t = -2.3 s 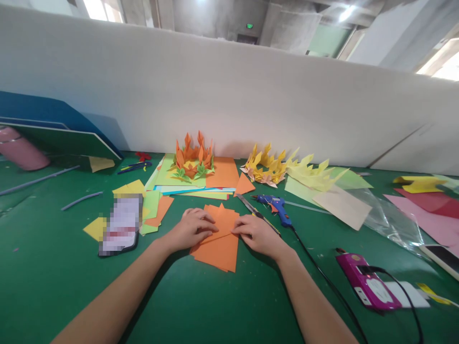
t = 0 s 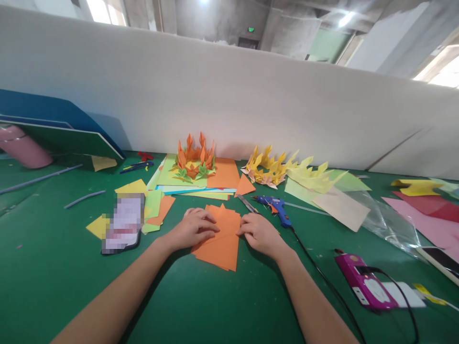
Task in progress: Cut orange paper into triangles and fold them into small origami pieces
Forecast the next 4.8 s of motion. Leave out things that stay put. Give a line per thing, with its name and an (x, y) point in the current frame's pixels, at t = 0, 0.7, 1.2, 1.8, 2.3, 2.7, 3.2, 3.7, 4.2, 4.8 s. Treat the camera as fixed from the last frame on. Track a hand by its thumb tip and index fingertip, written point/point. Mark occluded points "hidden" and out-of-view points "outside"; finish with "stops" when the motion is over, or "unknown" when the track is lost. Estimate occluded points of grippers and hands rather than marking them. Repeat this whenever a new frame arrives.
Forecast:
yellow utility knife: (252, 209) (256, 216) (250, 225) (255, 228) (256, 228) (256, 229) (256, 230) (256, 232) (255, 232) (252, 232)
right hand: (244, 229)/(236, 237) (259, 221)/(255, 210) (256, 230)/(247, 219) (249, 230)/(236, 226) (251, 229)/(236, 228) (252, 229)/(237, 229) (252, 230)/(238, 231) (252, 233)/(238, 233) (250, 233)/(236, 233) (248, 233)/(235, 235)

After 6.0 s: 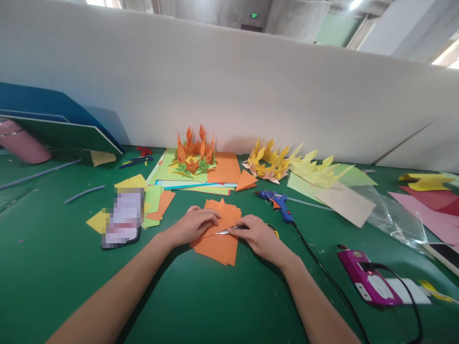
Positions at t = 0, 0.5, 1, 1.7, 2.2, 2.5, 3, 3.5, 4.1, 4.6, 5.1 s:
yellow utility knife: (246, 229) (244, 230) (241, 230) (230, 236) (251, 214) (266, 226) (266, 226) (266, 226) (256, 220) (257, 213) (263, 223)
folded orange paper: (220, 219) (221, 219) (220, 220) (220, 220) (216, 218) (217, 219) (219, 215) (237, 192) (244, 184) stops
orange paper offcut strip: hidden hidden hidden hidden hidden hidden hidden (200, 194) (173, 194) (174, 196) (169, 203)
orange paper sheet: (218, 247) (218, 247) (218, 247) (218, 247) (218, 247) (218, 247) (218, 247) (218, 247) (218, 247) (218, 247) (218, 231)
left hand: (213, 221)/(215, 229) (212, 221)/(217, 229) (211, 221)/(216, 228) (211, 221)/(216, 229) (215, 238)/(218, 223) (210, 234)/(217, 217) (210, 228)/(214, 223) (193, 198)/(197, 199) (170, 202)/(172, 198) (169, 200)/(175, 198) (213, 226)/(210, 208)
right hand: (237, 233)/(226, 232) (237, 234)/(225, 234) (233, 234)/(222, 234) (228, 241)/(215, 243) (251, 216)/(243, 208) (236, 216)/(226, 206) (228, 215)/(220, 213) (253, 201)/(244, 195) (240, 216)/(235, 213) (252, 211)/(246, 205) (233, 221)/(236, 217)

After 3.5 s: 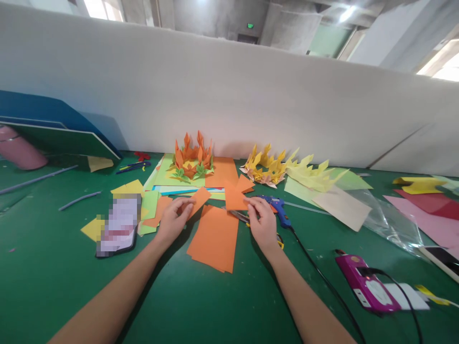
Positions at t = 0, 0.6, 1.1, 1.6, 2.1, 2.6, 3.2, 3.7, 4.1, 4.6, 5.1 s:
folded orange paper: (235, 198) (242, 189) stops
orange paper offcut strip: (198, 200) (172, 199) (172, 202) (167, 209) stops
orange paper sheet: (214, 238) (214, 238) (214, 238) (215, 238) (218, 236) (217, 233) (216, 232) (223, 238) (225, 234) (225, 234) (228, 238)
left hand: (192, 204)/(195, 204) (168, 207)/(170, 203) (167, 206)/(173, 203) (211, 232)/(209, 213) (208, 219)/(201, 225) (211, 212)/(203, 215) (215, 218)/(208, 220) (220, 228)/(214, 220) (220, 229)/(213, 217) (220, 229)/(212, 223) (218, 238)/(226, 235)
right hand: (251, 206)/(242, 200) (239, 221)/(234, 219) (251, 216)/(244, 211) (231, 227)/(234, 222) (234, 221)/(233, 204) (228, 222)/(222, 220) (224, 224)/(221, 220) (221, 228)/(221, 231) (223, 224)/(223, 223) (222, 224)/(225, 226) (226, 218)/(230, 223)

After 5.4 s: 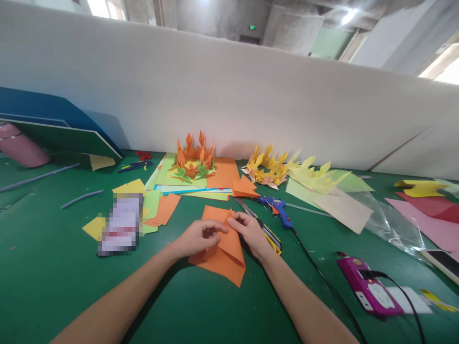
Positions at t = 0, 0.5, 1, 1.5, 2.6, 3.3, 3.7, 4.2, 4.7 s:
left hand: (219, 238)/(226, 235) (220, 240)/(227, 237) (216, 245)/(232, 235) (215, 246)/(234, 235) (220, 241)/(232, 220) (220, 245)/(232, 218) (219, 244)/(230, 216) stops
right hand: (227, 220)/(232, 225) (229, 218)/(233, 224) (229, 218)/(232, 224) (230, 218)/(232, 222) (228, 218)/(232, 225) (226, 220)/(231, 227) (225, 222)/(230, 229) (221, 229)/(228, 233) (220, 229)/(234, 233)

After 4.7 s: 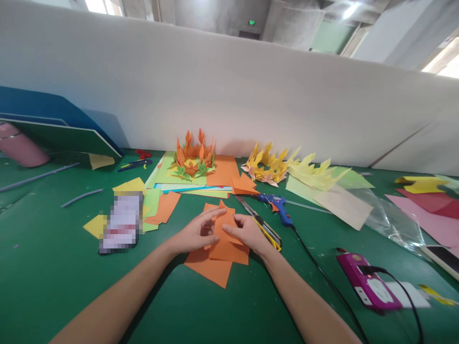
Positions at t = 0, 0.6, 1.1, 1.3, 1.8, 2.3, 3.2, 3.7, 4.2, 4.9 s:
orange paper sheet: (229, 236) (228, 238) (214, 220) (215, 218) (226, 213) (218, 233) (214, 239) (212, 243) (213, 235) (214, 234)
left hand: (220, 239)/(229, 212) (217, 239)/(231, 212) (206, 216)/(207, 192) (206, 214)/(204, 190) (217, 218)/(211, 194) (213, 211)/(211, 210) (213, 224)/(216, 226) (211, 223)/(219, 219) (203, 231)/(216, 233) (207, 238)/(214, 236)
right hand: (220, 226)/(234, 231) (226, 216)/(227, 225) (227, 217)/(236, 229) (229, 215)/(234, 226) (230, 215)/(233, 208) (225, 237)/(214, 240) (220, 256)/(221, 258) (223, 261)/(220, 258) (219, 236)/(222, 241) (218, 235)/(223, 238)

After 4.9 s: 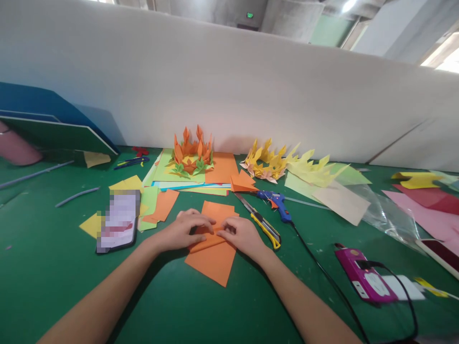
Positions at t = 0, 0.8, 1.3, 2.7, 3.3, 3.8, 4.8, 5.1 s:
yellow utility knife: (260, 224) (260, 224) (260, 224) (260, 224) (260, 224) (260, 224) (250, 212) (248, 225)
left hand: (206, 236)/(213, 234) (205, 228)/(215, 237) (206, 235)/(215, 235) (207, 234)/(213, 238) (207, 237)/(214, 238) (206, 234)/(212, 239) (211, 238)/(216, 224) (213, 239)/(209, 233)
right hand: (217, 232)/(222, 235) (229, 237)/(219, 241) (229, 238)/(219, 243) (205, 255)/(194, 253) (240, 238)/(231, 248) (207, 255)/(197, 253) (252, 215)/(240, 206) (243, 226)/(229, 223)

